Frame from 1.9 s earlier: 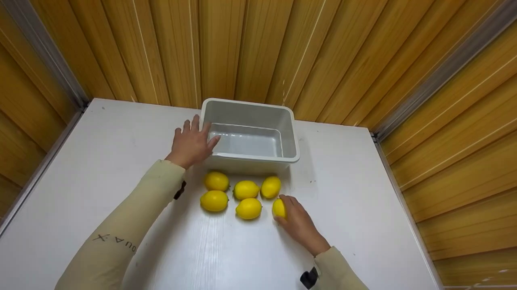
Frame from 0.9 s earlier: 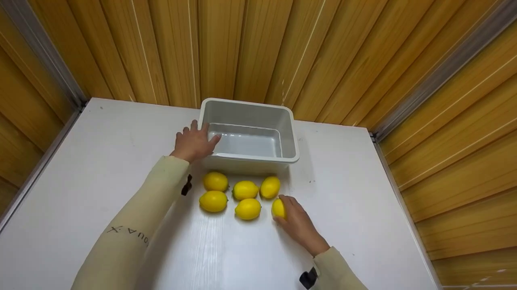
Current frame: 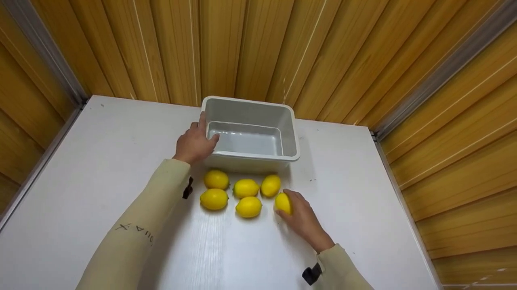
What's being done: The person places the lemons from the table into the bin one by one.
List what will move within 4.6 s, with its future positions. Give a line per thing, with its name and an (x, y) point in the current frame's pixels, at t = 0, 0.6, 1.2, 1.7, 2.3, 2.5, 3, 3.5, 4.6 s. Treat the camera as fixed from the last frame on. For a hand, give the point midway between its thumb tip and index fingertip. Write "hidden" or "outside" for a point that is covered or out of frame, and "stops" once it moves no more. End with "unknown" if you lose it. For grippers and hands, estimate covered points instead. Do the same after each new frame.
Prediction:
yellow lemon: (284, 205) (288, 195) (289, 192) (291, 190) (292, 185) (293, 183) (294, 180) (293, 176) (290, 172)
right hand: (284, 203) (288, 194) (290, 189) (291, 185) (291, 181) (292, 179) (293, 176) (292, 173) (290, 167)

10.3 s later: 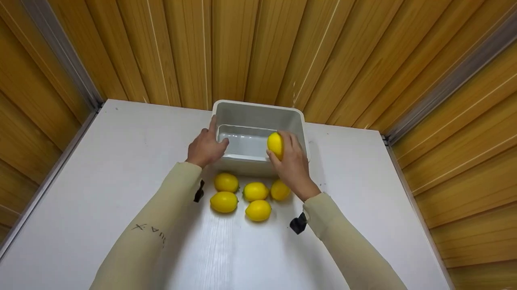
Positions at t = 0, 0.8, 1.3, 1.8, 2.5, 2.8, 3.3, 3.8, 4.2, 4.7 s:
yellow lemon: (275, 146) (272, 144) (270, 145) (269, 146) (247, 155) stops
right hand: (276, 144) (273, 143) (273, 143) (271, 144) (274, 145) (276, 145) (278, 146) (282, 149) (284, 152) (285, 156)

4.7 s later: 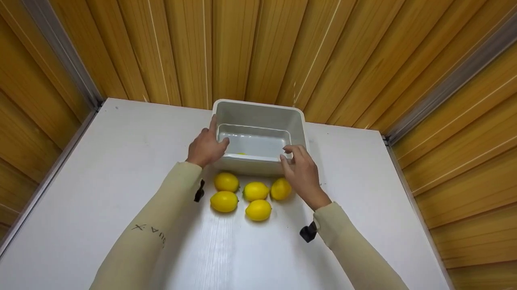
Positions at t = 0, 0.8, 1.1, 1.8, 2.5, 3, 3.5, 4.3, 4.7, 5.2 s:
right hand: (286, 156) (289, 163) (290, 166) (285, 180) (282, 185) (281, 187) (280, 187) (279, 190) stops

